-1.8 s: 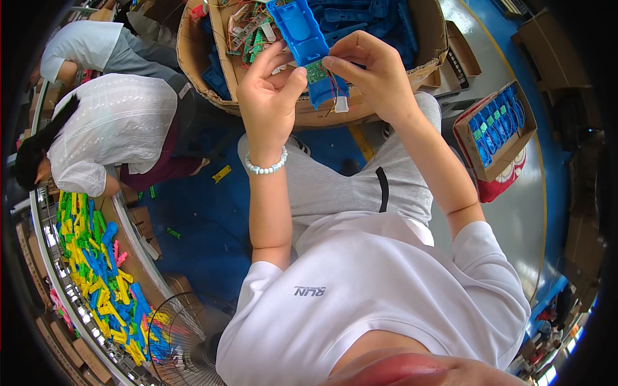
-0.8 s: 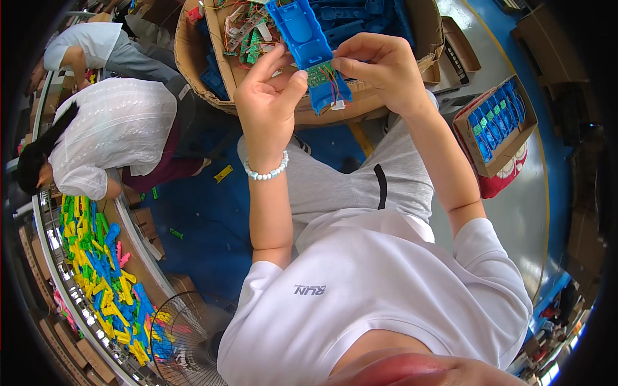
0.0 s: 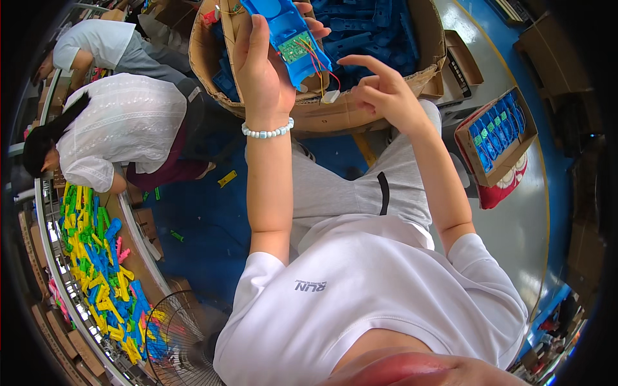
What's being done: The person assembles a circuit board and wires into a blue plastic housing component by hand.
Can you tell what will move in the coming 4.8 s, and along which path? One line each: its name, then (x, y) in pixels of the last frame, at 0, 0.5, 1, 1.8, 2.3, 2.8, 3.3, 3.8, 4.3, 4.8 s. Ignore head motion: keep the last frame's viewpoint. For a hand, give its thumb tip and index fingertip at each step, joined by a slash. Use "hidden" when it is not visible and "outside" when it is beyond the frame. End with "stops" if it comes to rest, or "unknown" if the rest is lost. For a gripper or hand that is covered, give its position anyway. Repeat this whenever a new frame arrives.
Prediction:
blue plastic housing: (288, 29) (285, 33) (336, 81) (328, 95) (337, 103) (337, 92) (345, 97) (318, 81) (310, 71) (437, 175)
green circuit board with wires: (295, 46) (298, 59) (337, 111) (328, 123) (332, 135) (336, 123) (344, 128) (325, 103) (319, 82) (422, 179)
left hand: (247, 18)/outside (279, 26)/(287, 13) (327, 66)/(345, 63) (319, 74)/(342, 78) (308, 78)/(352, 88) (320, 81)/(322, 81) (327, 91)/(318, 76) (290, 65)/(324, 68) (288, 53)/(321, 57) (449, 155)/(439, 176)
right hand: (351, 86)/(342, 68) (360, 55)/(362, 40) (367, 56)/(358, 36) (359, 49)/(345, 29) (349, 48)/(346, 40) (353, 89)/(339, 74) (344, 82)/(341, 60) (350, 98)/(348, 80) (368, 164)/(366, 137) (450, 186)/(455, 166)

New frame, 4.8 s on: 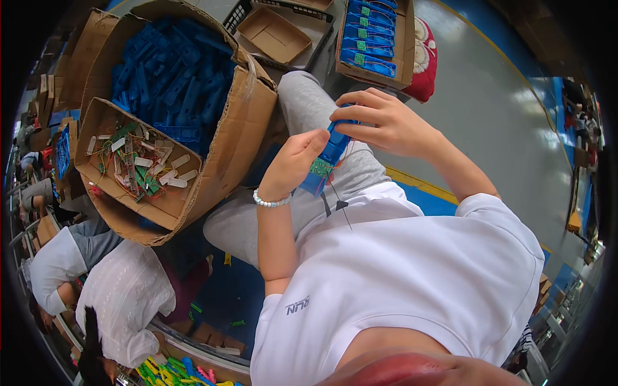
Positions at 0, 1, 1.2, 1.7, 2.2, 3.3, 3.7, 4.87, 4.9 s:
blue plastic housing: (330, 152) (372, 34) hidden hidden hidden hidden hidden hidden hidden
green circuit board with wires: (321, 168) (361, 37) hidden hidden hidden hidden hidden hidden hidden
blue plastic housing: hidden hidden hidden hidden (109, 126) (149, 259) (130, 231) (140, 219) (141, 218)
green circuit board with wires: hidden hidden hidden hidden hidden (127, 187) (140, 203) (166, 184) (167, 183)
left hand: (321, 128)/(337, 145) (183, 197)/(175, 188) (193, 182)/(193, 182) (207, 186)/(204, 190) (177, 214)/(160, 203) (157, 246)/(146, 244) (141, 216)/(136, 220) (160, 203)/(139, 204) (161, 203)/(139, 204)
right hand: (355, 142)/(336, 129) (381, 35)/(373, 22) (262, 22)/(249, 15) (218, 67)/(221, 65) (137, 115)/(132, 111) (121, 181)/(117, 183) (134, 194)/(128, 194) (160, 164)/(156, 165) (161, 164)/(157, 164)

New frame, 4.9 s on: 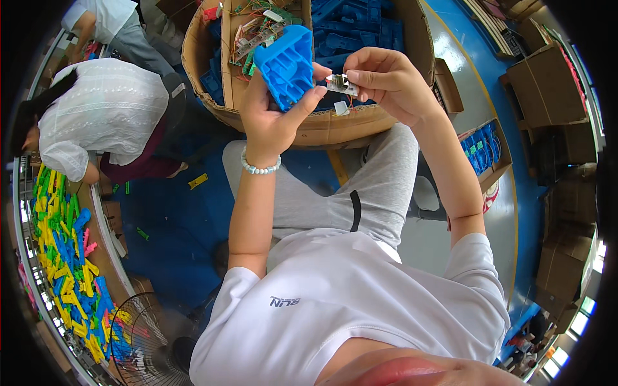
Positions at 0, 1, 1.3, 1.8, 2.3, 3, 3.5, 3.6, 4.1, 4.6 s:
blue plastic housing: (287, 69) (267, 52) (283, 54) (299, 58) (295, 60) (293, 65) (297, 65) (298, 64) (288, 44) (306, 36)
green circuit board with wires: (341, 85) (322, 69) (325, 65) (303, 80) (301, 84) (300, 90) (303, 91) (303, 89) (291, 63) (307, 62)
left hand: (319, 86)/(305, 62) (310, 65)/(285, 48) (300, 56)/(284, 40) (281, 60)/(277, 37) (285, 79)/(273, 42) (286, 87)/(285, 59) (286, 88)/(284, 58) (286, 88)/(284, 59) (274, 64)/(274, 29) (292, 61)/(299, 32)
right hand: (353, 71)/(345, 66) (341, 70)/(332, 59) (343, 61)/(339, 54) (319, 70)/(316, 68) (316, 74)/(315, 70) (318, 79)/(314, 74) (321, 78)/(321, 65) (321, 78)/(320, 66) (338, 65)/(335, 59) (323, 95)/(315, 101)

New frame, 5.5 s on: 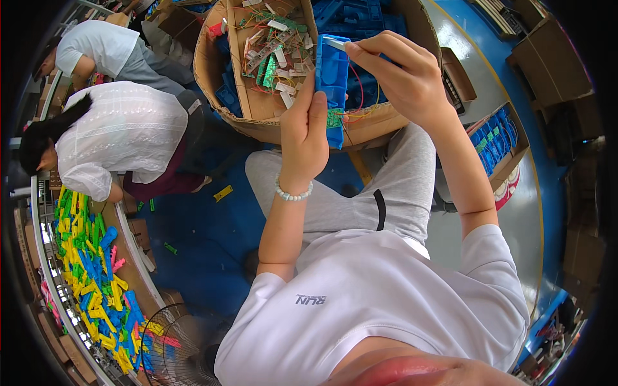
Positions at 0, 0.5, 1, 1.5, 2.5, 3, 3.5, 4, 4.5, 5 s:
blue plastic housing: (332, 89) (330, 106) (337, 112) (340, 114) (352, 107) (331, 93) (362, 91) (461, 158) (494, 150) (491, 147)
green circuit board with wires: (334, 118) (334, 132) (338, 137) (340, 140) (351, 139) (337, 119) (370, 112) (449, 174) (492, 145) (486, 142)
left hand: (320, 91)/(323, 68) (327, 104)/(326, 84) (323, 108)/(331, 90) (317, 110)/(356, 117) (338, 130)/(331, 112) (316, 94)/(330, 78) (355, 91)/(368, 86) (454, 157)/(456, 148) (444, 140)/(444, 132) (298, 103)/(298, 93)
right hand: (367, 62)/(354, 44) (351, 70)/(339, 61) (344, 69)/(336, 59) (349, 68)/(347, 57) (350, 103)/(346, 77) (368, 98)/(366, 76) (404, 176)/(410, 154) (456, 182)/(474, 170) (494, 170)/(504, 160) (501, 161)/(505, 141)

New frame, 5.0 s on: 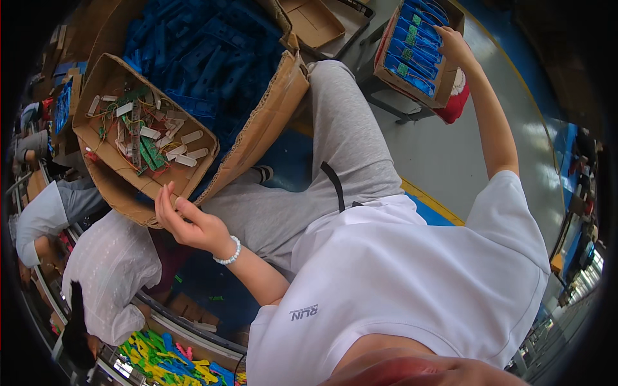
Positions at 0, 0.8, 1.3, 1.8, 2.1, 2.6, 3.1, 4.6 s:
blue plastic housing: hidden hidden (141, 184) (191, 247) (205, 242) (193, 240) (115, 197) (142, 161)
green circuit board with wires: hidden hidden hidden hidden (159, 107) (107, 95) (131, 166) (171, 176)
left hand: (178, 195)/(173, 181) (218, 175)/(213, 178) (163, 218)/(160, 186) (184, 254)/(176, 229) (198, 246)/(193, 224) (194, 238)/(182, 221) (130, 179)/(118, 183) (127, 179)/(115, 153)
right hand: (441, 46)/(433, 23) outside (194, 192)/(179, 202) (150, 121)/(143, 125) (157, 103)/(152, 108) (102, 90)/(100, 90) (135, 150)/(125, 147) (174, 158)/(165, 153)

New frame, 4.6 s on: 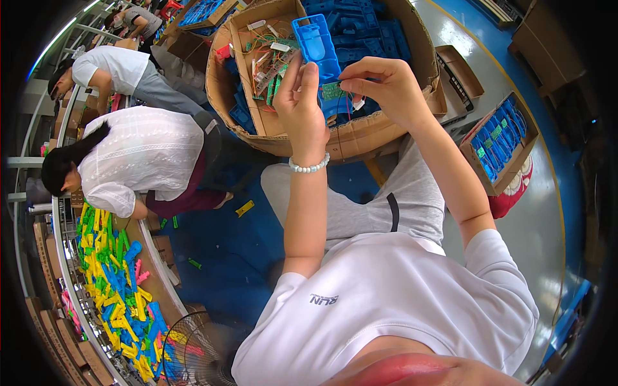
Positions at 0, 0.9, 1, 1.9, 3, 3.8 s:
blue plastic housing: (323, 66) (321, 67) (321, 68) (317, 73) (313, 77) (343, 117)
green circuit board with wires: (330, 92) (332, 94) (332, 95) (324, 99) (322, 100) (347, 141)
left hand: (308, 63)/(303, 46) (320, 96)/(313, 68) (322, 96)/(313, 67) (312, 103)/(305, 75) (304, 84)/(285, 61) (336, 121)/(331, 98)
right hand: (347, 82)/(340, 76) (346, 84)/(346, 73) (347, 83)/(348, 73) (340, 85)/(336, 69) (362, 53)/(361, 41) (348, 72)/(338, 62)

